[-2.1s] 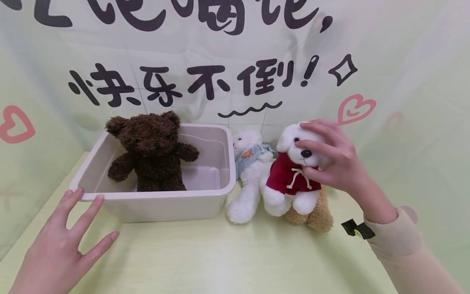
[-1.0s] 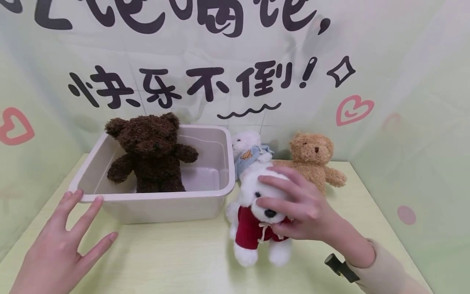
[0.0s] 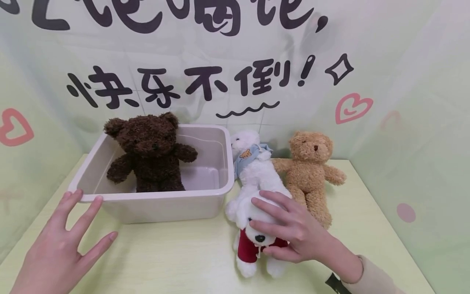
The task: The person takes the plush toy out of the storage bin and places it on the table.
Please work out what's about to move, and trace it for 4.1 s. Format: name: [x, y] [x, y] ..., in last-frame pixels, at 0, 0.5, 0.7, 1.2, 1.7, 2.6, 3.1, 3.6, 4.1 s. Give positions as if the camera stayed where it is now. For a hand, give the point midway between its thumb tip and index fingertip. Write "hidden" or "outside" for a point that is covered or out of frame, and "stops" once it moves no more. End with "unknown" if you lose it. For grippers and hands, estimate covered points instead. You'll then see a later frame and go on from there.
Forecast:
white plush dog in red shirt: [258, 234] [258, 238] [258, 239] [260, 252] stops
right hand: [250, 236] [249, 231] [251, 235] [248, 231] [219, 198] [178, 158] [151, 152] [144, 150] [124, 142]

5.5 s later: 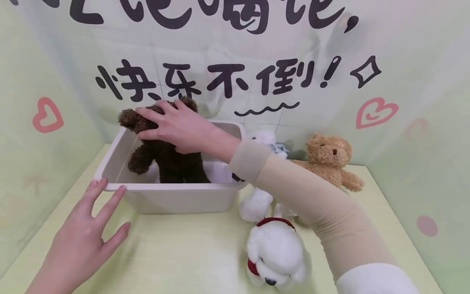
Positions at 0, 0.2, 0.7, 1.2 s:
dark brown teddy bear: [172, 152] [175, 146] [188, 137] [210, 122]
right hand: [150, 138] [156, 130] [172, 120] [199, 103]

